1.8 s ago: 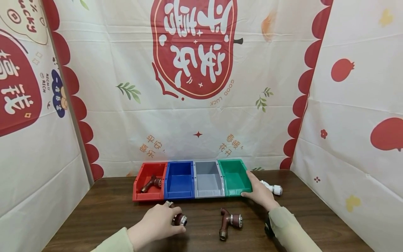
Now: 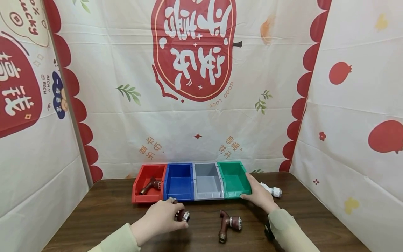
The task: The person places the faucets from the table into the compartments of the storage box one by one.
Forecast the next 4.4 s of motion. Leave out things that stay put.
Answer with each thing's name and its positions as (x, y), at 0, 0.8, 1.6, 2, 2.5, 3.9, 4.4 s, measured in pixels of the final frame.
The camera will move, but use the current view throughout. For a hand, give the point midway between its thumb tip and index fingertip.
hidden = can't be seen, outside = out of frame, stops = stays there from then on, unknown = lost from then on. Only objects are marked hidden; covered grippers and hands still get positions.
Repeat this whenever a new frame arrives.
brown faucet with silver-trimmed knob: (179, 213) (181, 210) (184, 205) (184, 203) (183, 200) (184, 194) (183, 193)
left hand: (192, 220) (195, 216) (197, 212) (196, 209) (197, 208) (198, 200) (196, 199)

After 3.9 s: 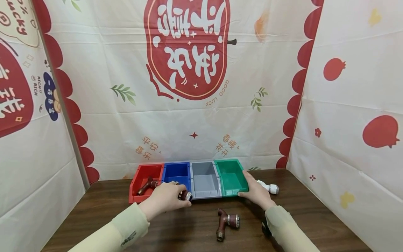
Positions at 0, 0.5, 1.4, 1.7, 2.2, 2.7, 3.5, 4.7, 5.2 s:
brown faucet with silver-trimmed knob: (181, 194) (179, 193) (179, 188) (179, 186) (179, 183) (180, 184) (181, 181) (180, 178) (179, 178)
left hand: (195, 199) (193, 198) (192, 193) (191, 191) (191, 188) (191, 190) (193, 187) (192, 183) (190, 182)

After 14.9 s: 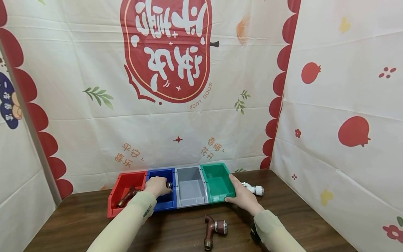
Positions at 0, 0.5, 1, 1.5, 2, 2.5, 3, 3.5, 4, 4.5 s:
left hand: (175, 190) (175, 190) (175, 191) (175, 192) (175, 193) (175, 194) (174, 190) (170, 182) (144, 184) (133, 197)

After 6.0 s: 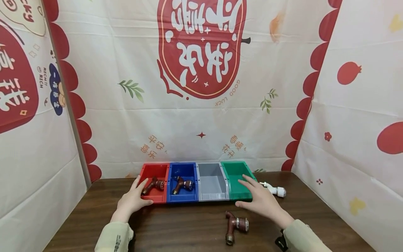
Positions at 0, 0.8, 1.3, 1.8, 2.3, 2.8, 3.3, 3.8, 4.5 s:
brown faucet with silver-trimmed knob: (235, 225) (235, 225) (233, 227) (233, 228) (233, 226) (233, 225) (234, 221) (233, 217) (231, 214)
right hand: (242, 191) (231, 232) (231, 232) (232, 233) (232, 229) (232, 229) (233, 225) (232, 220) (230, 217)

